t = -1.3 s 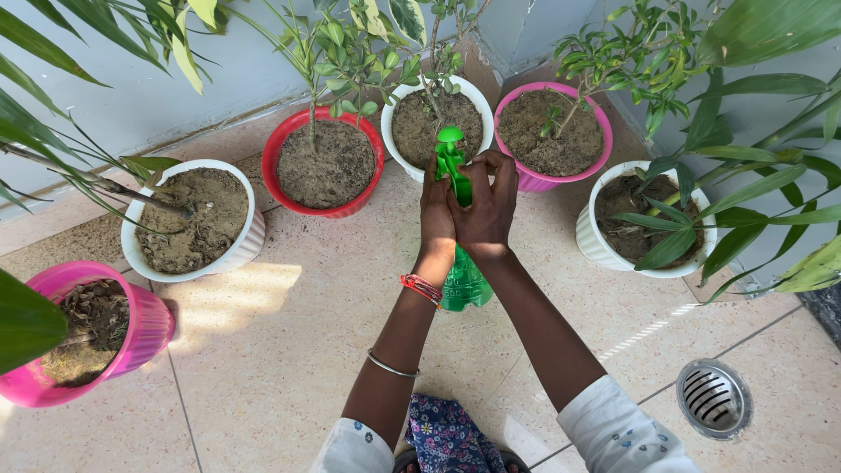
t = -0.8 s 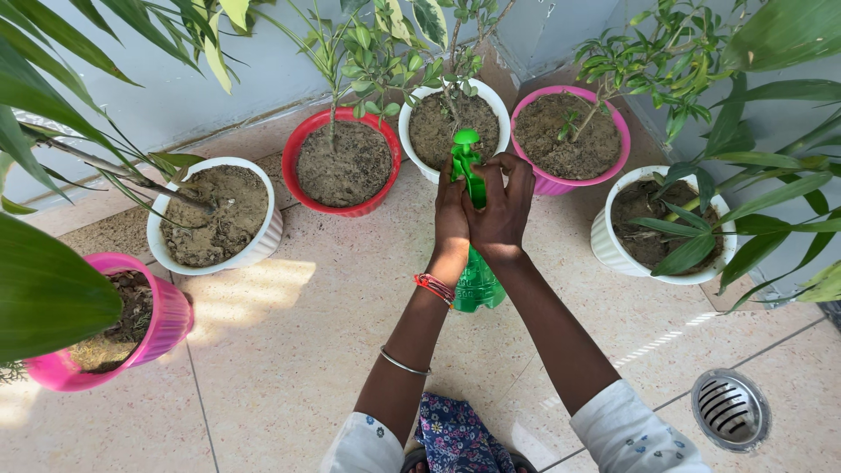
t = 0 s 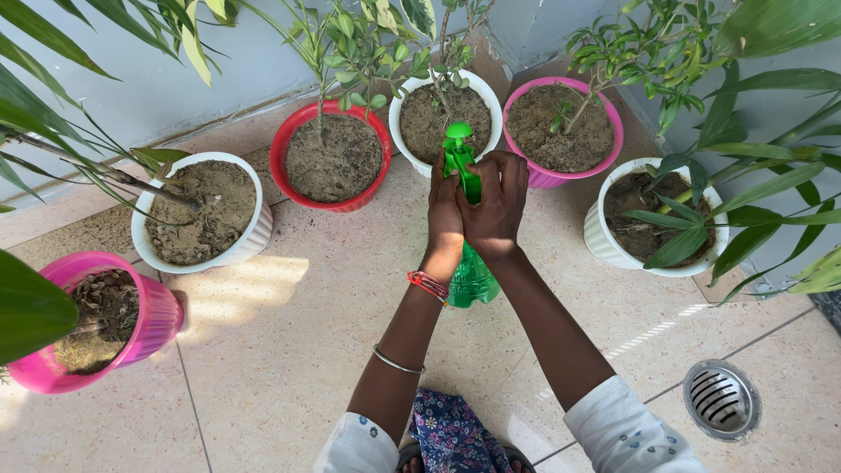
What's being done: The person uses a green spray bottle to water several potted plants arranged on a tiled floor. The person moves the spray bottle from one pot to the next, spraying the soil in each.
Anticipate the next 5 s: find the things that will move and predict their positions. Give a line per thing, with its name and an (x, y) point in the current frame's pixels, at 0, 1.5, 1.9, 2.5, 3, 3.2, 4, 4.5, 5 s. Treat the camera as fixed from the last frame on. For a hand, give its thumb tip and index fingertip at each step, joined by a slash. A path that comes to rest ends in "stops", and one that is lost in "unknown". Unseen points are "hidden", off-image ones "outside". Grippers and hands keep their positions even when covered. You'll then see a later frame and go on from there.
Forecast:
right hand: (458, 182)/(473, 167) (459, 184)/(471, 165) (457, 182)/(474, 155) (457, 186)/(468, 160) (456, 183)/(471, 152) (457, 183)/(473, 148) stops

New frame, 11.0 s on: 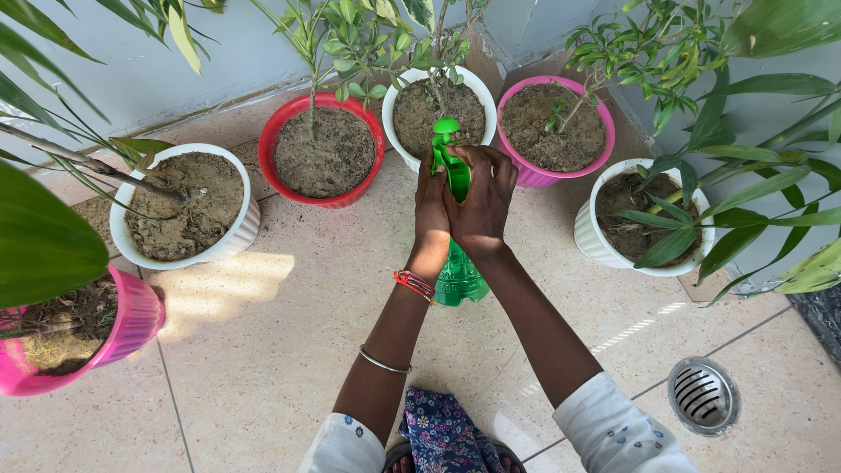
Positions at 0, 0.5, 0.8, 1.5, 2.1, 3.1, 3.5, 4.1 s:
green spray bottle: (455, 214) (453, 214) (453, 215) (452, 215) (465, 221) (464, 224) (475, 220) (547, 232)
left hand: (439, 171)/(436, 142) (435, 173)/(434, 144) (436, 173)/(432, 144) (434, 177)/(433, 146) (462, 208)/(449, 176) (479, 224)/(437, 176) (493, 224)/(454, 171) (565, 246)/(539, 182)
right hand: (443, 175)/(458, 151) (441, 180)/(452, 152) (441, 178)/(451, 157) (439, 179)/(450, 156) (468, 179)/(466, 172) (479, 180)/(467, 165) (496, 184)/(486, 163) (582, 197)/(571, 180)

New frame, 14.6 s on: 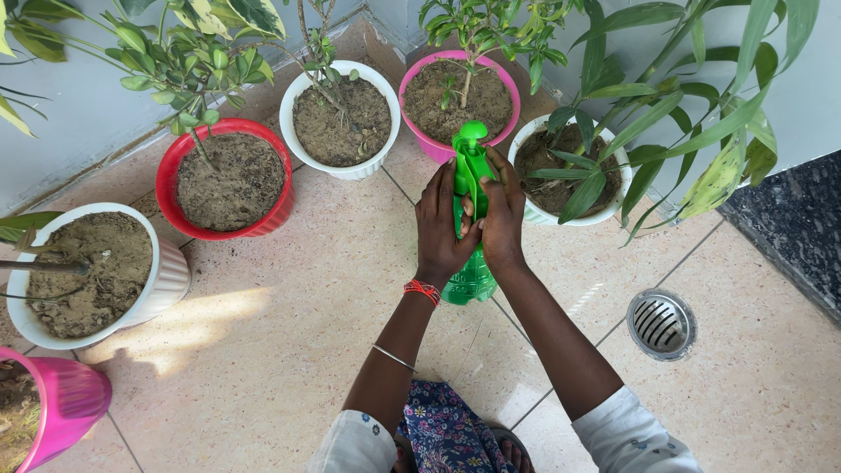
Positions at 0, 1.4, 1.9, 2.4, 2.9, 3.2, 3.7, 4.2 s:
green spray bottle: (470, 213) (472, 214) (556, 267) (559, 263) (554, 259) stops
left hand: (487, 219)/(447, 162) (490, 225)/(452, 166) (565, 285)/(542, 214) (570, 273)/(545, 209) (570, 268)/(539, 204) stops
right hand: (485, 178)/(480, 150) (487, 187)/(486, 153) (579, 248)/(581, 208) (577, 237)/(583, 202) (573, 227)/(578, 197) (572, 216)/(573, 198) (575, 219)/(577, 198) (571, 229)/(573, 195)

